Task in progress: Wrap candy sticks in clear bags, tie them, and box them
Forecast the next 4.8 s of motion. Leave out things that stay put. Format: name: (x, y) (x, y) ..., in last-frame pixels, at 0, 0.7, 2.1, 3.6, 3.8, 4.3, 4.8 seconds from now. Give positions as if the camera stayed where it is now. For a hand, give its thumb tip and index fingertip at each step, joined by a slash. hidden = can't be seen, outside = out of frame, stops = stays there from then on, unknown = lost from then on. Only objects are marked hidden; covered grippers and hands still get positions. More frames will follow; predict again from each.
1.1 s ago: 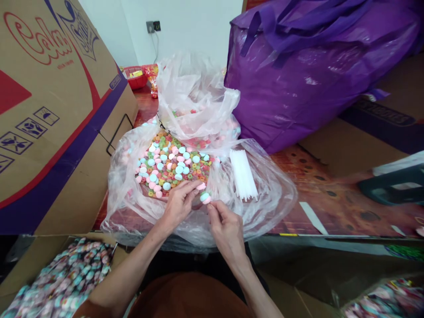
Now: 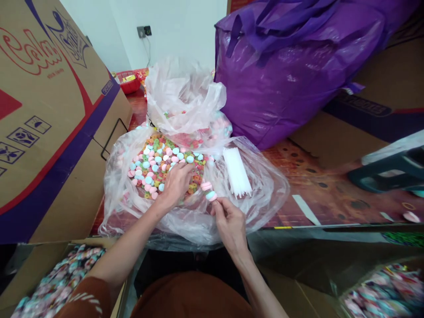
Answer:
candy stick with marshmallows: (211, 195) (209, 197) (203, 195) (200, 198) (199, 195) (196, 192) (201, 194)
pink marshmallow: (206, 186) (204, 188) (197, 187) stops
left hand: (189, 172)/(196, 171) (186, 180)/(189, 180) (191, 178)/(187, 178) (193, 184)/(196, 182) (192, 183)/(195, 181) (192, 183)/(193, 179) (185, 176)/(186, 175)
right hand: (214, 202)/(212, 212) (213, 204)/(209, 212) (209, 202)/(203, 209) (205, 203)/(200, 211) (204, 202)/(198, 208) (200, 197)/(192, 198) (206, 201)/(202, 210)

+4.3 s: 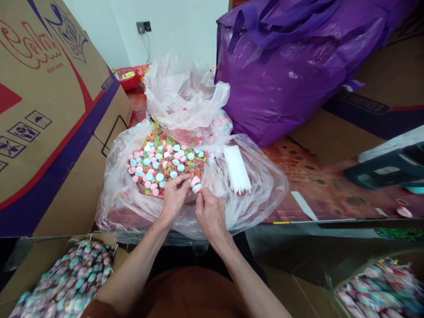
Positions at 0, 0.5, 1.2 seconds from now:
left hand: (193, 179)/(194, 176) (187, 172)/(187, 172) (188, 175)/(188, 174)
right hand: (201, 193)/(193, 194) (207, 197)/(203, 206) (206, 199)/(199, 204)

